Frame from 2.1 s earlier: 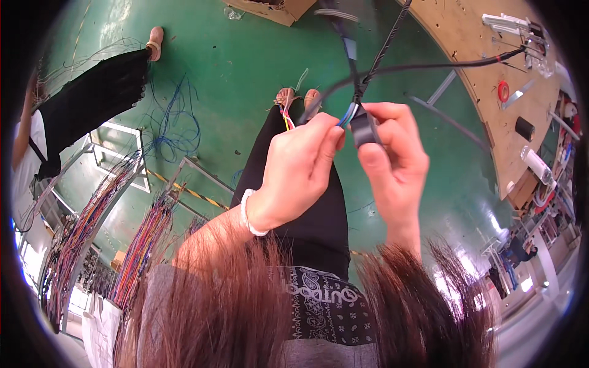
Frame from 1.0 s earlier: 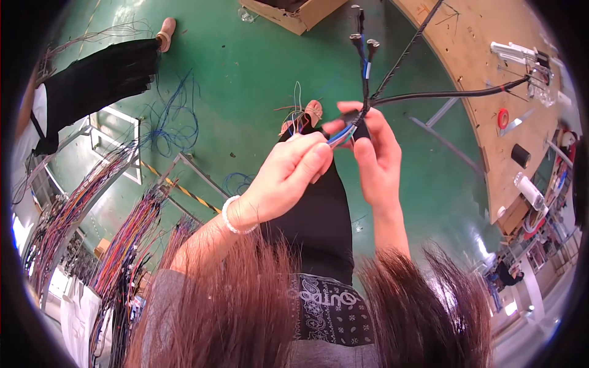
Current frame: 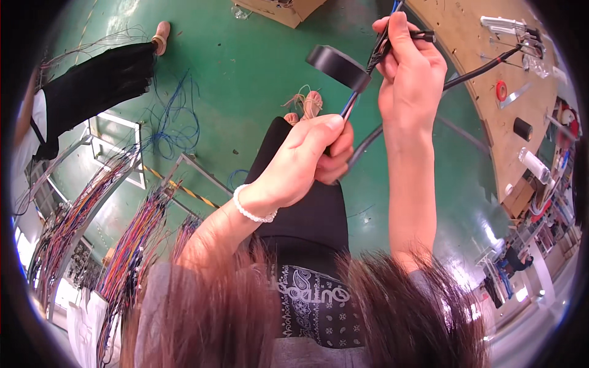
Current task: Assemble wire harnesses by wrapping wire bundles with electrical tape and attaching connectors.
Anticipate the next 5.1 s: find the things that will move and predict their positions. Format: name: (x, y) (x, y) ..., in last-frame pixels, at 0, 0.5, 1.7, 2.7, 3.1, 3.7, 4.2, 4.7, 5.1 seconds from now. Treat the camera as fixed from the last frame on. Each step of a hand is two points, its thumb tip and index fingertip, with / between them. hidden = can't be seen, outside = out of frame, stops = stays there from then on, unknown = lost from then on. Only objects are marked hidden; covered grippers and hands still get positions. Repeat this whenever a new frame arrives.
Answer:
black electrical tape roll: (338, 68) (333, 67) (336, 96) (350, 125) (327, 95) (324, 102) (347, 136) (316, 106) (347, 143)
black wire harness with loose colored ends: (351, 104) (354, 104) (357, 97) (341, 118) (340, 129) (343, 125) (337, 130) (336, 129) (338, 143)
left hand: (339, 120)/(328, 154) (339, 117)/(322, 159) (344, 131)/(336, 155) (336, 142)/(330, 137) (338, 151)/(334, 139) (336, 150)/(330, 139) (333, 149)/(329, 152) (332, 151)/(326, 153) (339, 156)/(323, 152)
right hand: (400, 11)/(378, 24) outside/(400, 19) (363, 90)/(367, 76) (361, 122)/(343, 124) (347, 105)/(333, 82) (313, 103)/(333, 83) (366, 148)/(343, 135) (345, 109)/(320, 101) (354, 170)/(351, 145)

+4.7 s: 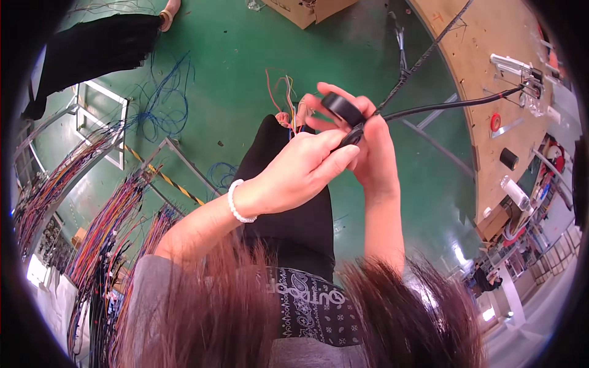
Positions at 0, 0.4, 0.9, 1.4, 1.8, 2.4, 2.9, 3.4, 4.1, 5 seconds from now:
black electrical tape roll: (342, 109) (375, 149) (331, 108) (331, 94) (337, 96) (344, 132) (349, 161) (358, 114) (364, 170) (378, 130)
black wire harness with loose colored ends: (354, 135) (355, 148) (350, 141) (328, 127) (337, 129) (365, 143) (362, 145) (364, 132) (345, 140) (365, 149)
left hand: (348, 155)/(339, 156) (353, 161)/(338, 155) (350, 157)/(346, 171) (324, 137)/(318, 124) (329, 144)/(324, 132) (351, 154)/(362, 136) (346, 151)/(351, 138) (347, 135)/(334, 158) (341, 149)/(319, 167) (355, 145)/(336, 189)
right hand: (374, 117)/(345, 106) (381, 175)/(375, 152) (383, 148)/(394, 123) (335, 124)/(331, 126) (343, 137)/(342, 137) (378, 154)/(389, 153) (330, 194)/(345, 174) (389, 131)/(384, 135) (347, 194)/(365, 159) (376, 172)/(376, 117)

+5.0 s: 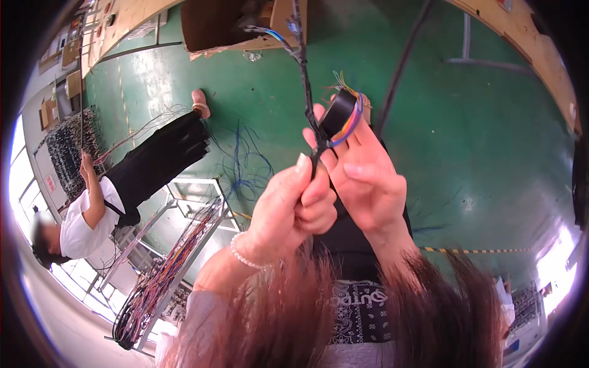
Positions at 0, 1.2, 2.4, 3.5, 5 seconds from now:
black electrical tape roll: (339, 114) (317, 138) (318, 166) hidden hidden
black wire harness with loose colored ends: (319, 147) (316, 155) (319, 165) (403, 140) hidden
left hand: (304, 151)/(308, 198) (305, 167)/(302, 206) (308, 180)/(309, 214) (388, 186)/(383, 184) (403, 153)/(334, 116)
right hand: (350, 160)/(343, 99) (340, 133)/(317, 98) (340, 172)/(317, 131) outside unknown

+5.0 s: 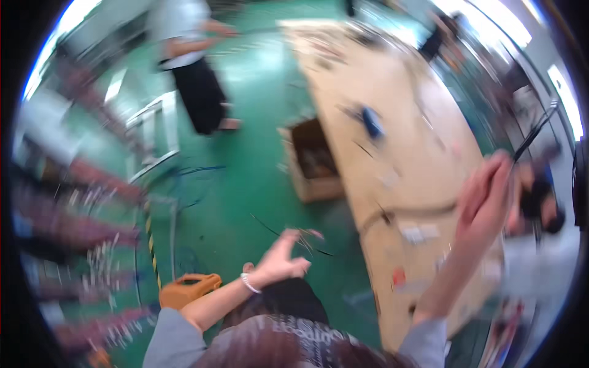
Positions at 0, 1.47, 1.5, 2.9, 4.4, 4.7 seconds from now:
black wire harness with white connectors: hidden hidden hidden (142, 291) (417, 247) (415, 247)

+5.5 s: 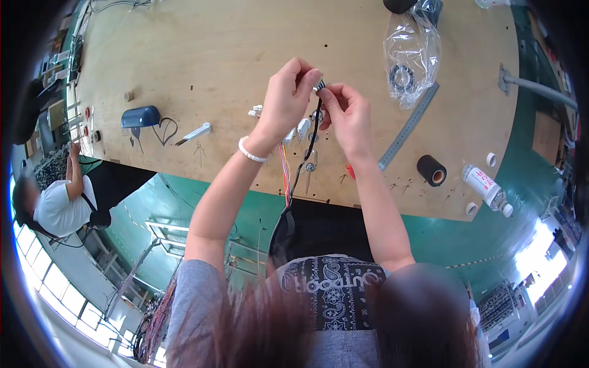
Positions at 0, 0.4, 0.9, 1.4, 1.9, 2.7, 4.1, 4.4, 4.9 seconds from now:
black wire harness with white connectors: (291, 179) (290, 180) (287, 180) (285, 183) (267, 199) (271, 185) (276, 182) (284, 172) (282, 169)
left hand: (320, 74)/(317, 78) (315, 73)/(311, 79) (249, 118)/(247, 114) (278, 132)/(290, 139) (289, 177)/(284, 173) (283, 168)/(289, 159) (294, 160)/(290, 163) (308, 144)/(307, 146) (294, 147)/(291, 151)
right hand: (322, 88)/(318, 94) (322, 89)/(319, 99) (334, 103)/(336, 111) (329, 172)/(327, 172) (306, 136)/(304, 129) (308, 120)/(315, 112) (288, 144)/(280, 140) (294, 136)/(289, 130) (304, 131)/(296, 121)

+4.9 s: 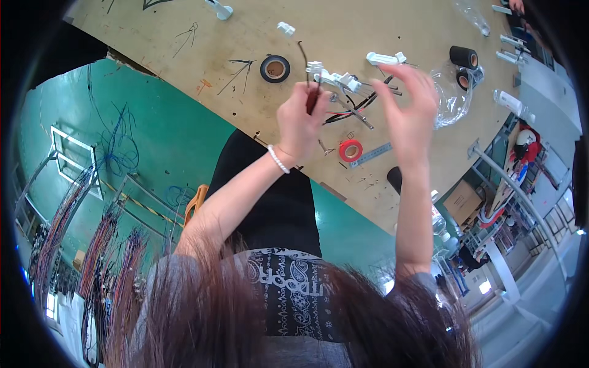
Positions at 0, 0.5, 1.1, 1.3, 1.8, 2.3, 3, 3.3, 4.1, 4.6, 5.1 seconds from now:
black wire harness with white connectors: (315, 110) (349, 126) (343, 118) (342, 117) (345, 122) (343, 125) (342, 124) (337, 127) (274, 188) (296, 144) (297, 134)
left hand: (328, 96)/(319, 97) (351, 135)/(351, 126) (347, 126)/(341, 123) (347, 125)/(339, 124) (341, 125)/(336, 125) (320, 131)/(329, 120) (315, 137)/(337, 114) (309, 134)/(329, 110) (255, 196)/(251, 192) (204, 219)/(201, 209) (194, 174)/(193, 168)
right hand: (376, 90)/(378, 77) (376, 124)/(383, 114) (373, 104)/(378, 99) (371, 100)/(376, 96) (369, 87)/(373, 76) (373, 102)/(374, 87) (373, 98)/(368, 83) (369, 97)/(363, 81) (314, 131)/(298, 131) (291, 144)/(280, 149) (289, 155)/(284, 154)

